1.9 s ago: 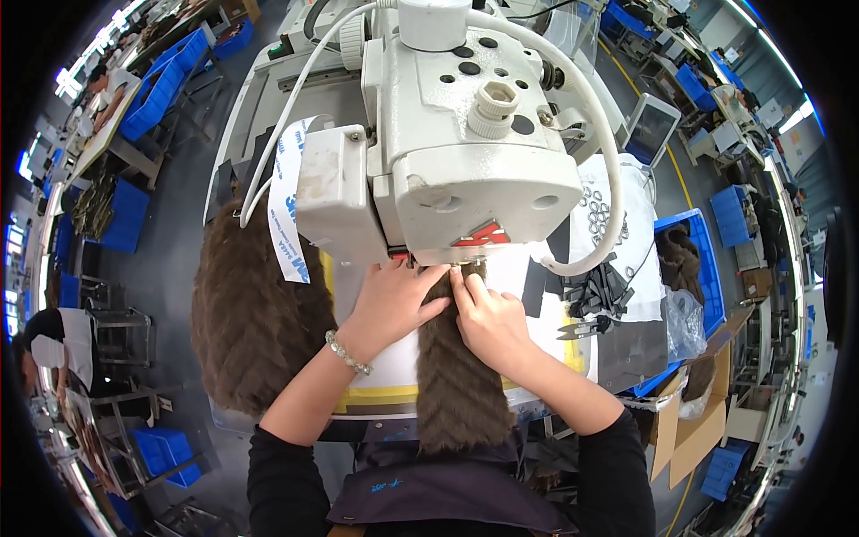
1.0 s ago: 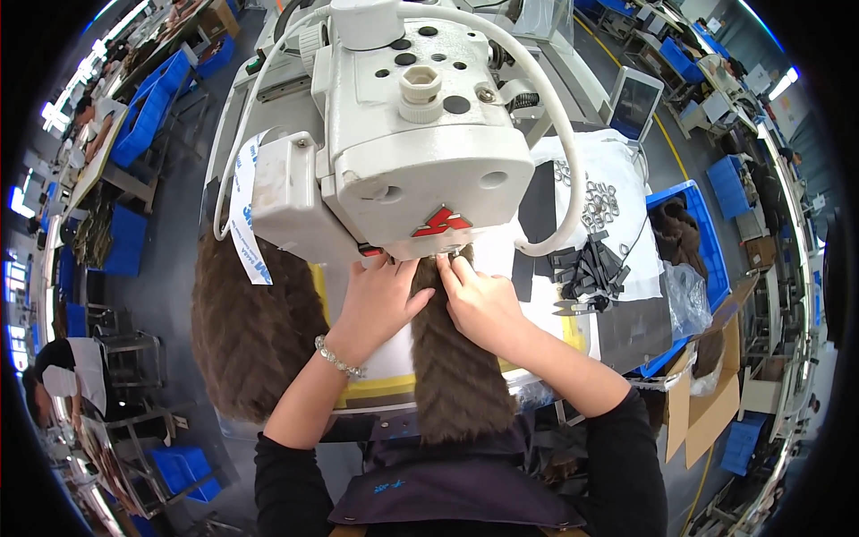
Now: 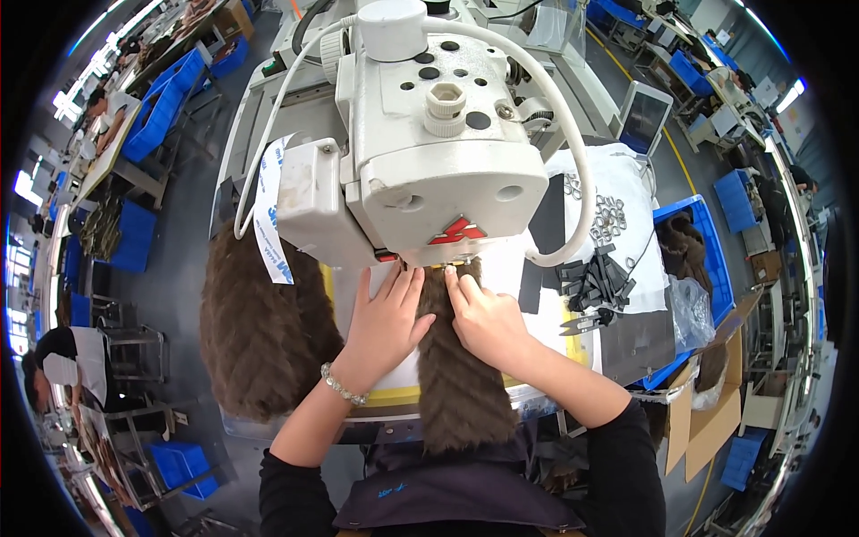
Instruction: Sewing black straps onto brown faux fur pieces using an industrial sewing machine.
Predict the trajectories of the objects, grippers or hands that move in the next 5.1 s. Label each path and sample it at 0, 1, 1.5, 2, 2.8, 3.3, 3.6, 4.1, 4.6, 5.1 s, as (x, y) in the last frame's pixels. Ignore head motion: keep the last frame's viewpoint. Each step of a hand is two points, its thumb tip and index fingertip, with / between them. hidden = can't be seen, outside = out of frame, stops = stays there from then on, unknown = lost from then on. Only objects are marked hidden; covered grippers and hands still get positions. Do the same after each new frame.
brown faux fur piece with strap and metal ring: (460, 367) (459, 363) (460, 364) (456, 367) (454, 396) (450, 396) (451, 394) (450, 395) (445, 400) (444, 415)
left hand: (427, 318)/(417, 270) (417, 318)/(423, 289) (418, 322)/(434, 308) (422, 326)/(438, 313) (451, 369)/(454, 309) (447, 377)/(450, 309) (448, 376)/(446, 306) (445, 380)/(444, 306) (440, 372)/(448, 313) (391, 400)/(379, 312)
right hand: (462, 311)/(452, 268) (481, 306)/(479, 279) (499, 341)/(494, 295) (461, 327)/(456, 291) (479, 368)/(512, 322) (469, 337)/(491, 304) (474, 332)/(494, 304) (475, 331)/(497, 309) (461, 362)/(476, 341) (462, 384)/(466, 382)

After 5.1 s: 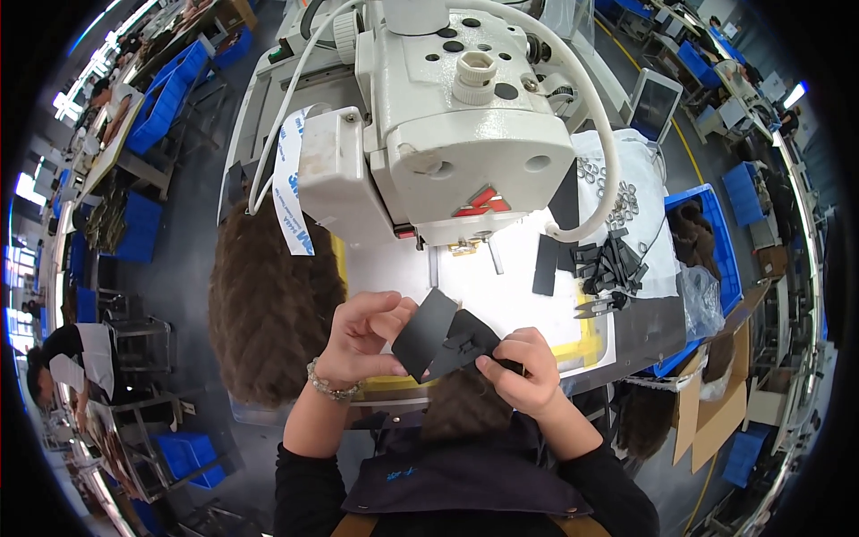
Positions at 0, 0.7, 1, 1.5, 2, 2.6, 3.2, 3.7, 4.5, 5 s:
brown faux fur piece with strap and metal ring: (464, 396) (463, 407) (434, 408) (437, 393) (412, 406) (245, 331) (263, 311) stops
black strap: (549, 246) (549, 246) (549, 246) (549, 246) (549, 246) (549, 246) (549, 246) (549, 246) (549, 246) (563, 230)
left hand: (408, 382)/(398, 290) (401, 319)/(376, 285) (392, 277)/(370, 239) (381, 315)/(359, 284) (407, 376)/(386, 327) (205, 213)/(171, 152) (241, 300)/(214, 238) (440, 376)/(446, 350) (530, 284)/(547, 274) (530, 273)/(557, 252)
right hand: (479, 366)/(484, 363) (464, 390)/(479, 371) (443, 388)/(460, 364) (442, 364)/(456, 339) (411, 382)/(421, 340) (318, 402)/(292, 344) (337, 390)/(325, 326) (478, 422)/(456, 387) (510, 434)/(503, 427) (568, 279)/(567, 261)

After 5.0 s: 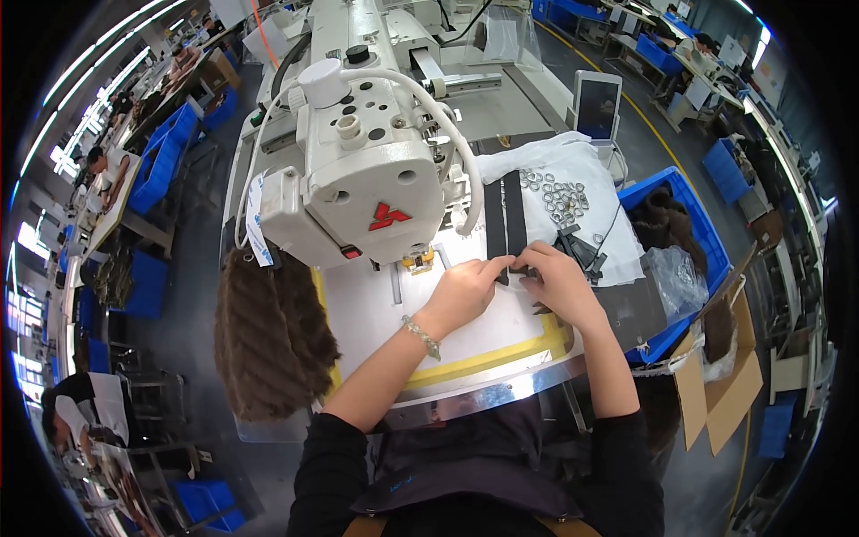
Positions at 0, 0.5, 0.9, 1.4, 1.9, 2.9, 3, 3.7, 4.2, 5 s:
black strap: (497, 234) (495, 227) (496, 234) (496, 237) (496, 239) (495, 251) (494, 251) (473, 255) (450, 249) (430, 275)
black strap: hidden hidden hidden hidden hidden (505, 245) (505, 246) (491, 246) (463, 221) (463, 221)
left hand: (489, 282)/(509, 258) (493, 280)/(492, 247) (494, 284)/(496, 277) (494, 286)/(498, 278) (494, 284)/(499, 276) (506, 304)/(522, 294) (507, 307)/(524, 297) (472, 328)/(486, 318) (437, 315)/(445, 303) (439, 318)/(447, 307)
right hand: (525, 281)/(520, 264) (504, 281)/(504, 272) (509, 282)/(506, 275) (509, 286)/(506, 277) (510, 285)/(507, 276) (506, 257)/(497, 232) (501, 255)/(494, 231) (514, 230)/(499, 198) (483, 333)/(443, 291) (473, 310)/(456, 293)

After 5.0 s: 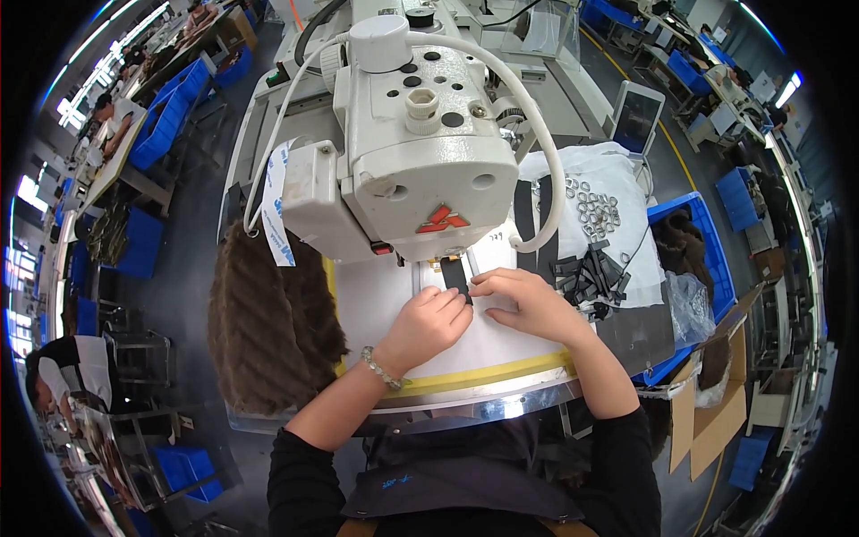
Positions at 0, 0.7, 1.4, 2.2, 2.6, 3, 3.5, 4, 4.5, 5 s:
black strap: (452, 273) (445, 269) stops
left hand: (455, 319)/(464, 308) (447, 306)/(453, 291) (458, 310)/(459, 282) (458, 307)/(458, 279) (457, 308)/(459, 281) (459, 322)/(462, 312) (457, 307)/(458, 275) (462, 309)/(461, 276) (468, 313)/(464, 278) (469, 318)/(470, 287)
right hand: (492, 315)/(477, 295) (490, 312)/(478, 294) (490, 314)/(479, 296) (490, 315)/(478, 296) (494, 308)/(484, 289) (724, 319)/(728, 312) (688, 355)/(692, 347) (510, 283)/(499, 256) (486, 287)/(469, 262) (480, 288)/(460, 263)

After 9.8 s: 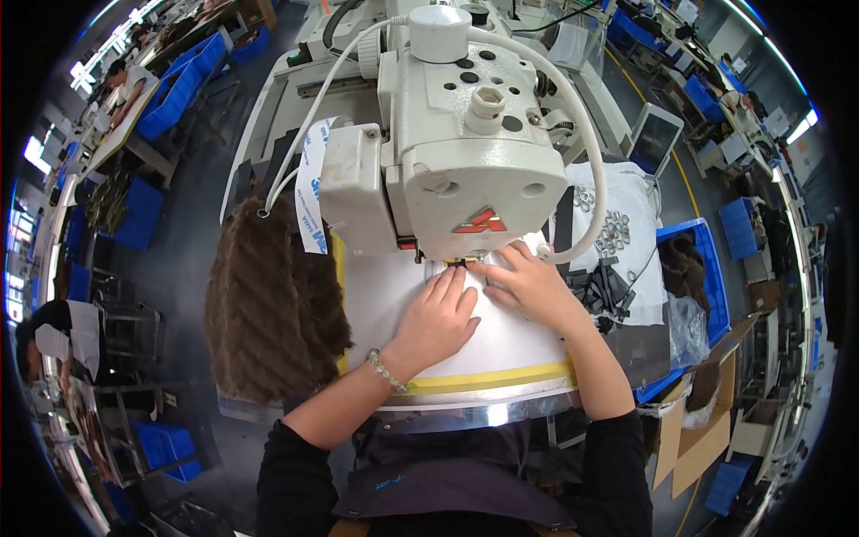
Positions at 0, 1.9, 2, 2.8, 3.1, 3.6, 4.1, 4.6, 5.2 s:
right hand: (489, 291)/(472, 266) (489, 289)/(478, 264) (489, 288)/(479, 264) (491, 288)/(480, 262) (493, 288)/(480, 262) (536, 265)/(531, 247) (691, 421)/(671, 435) (687, 415)/(689, 417) (679, 381)/(705, 371)

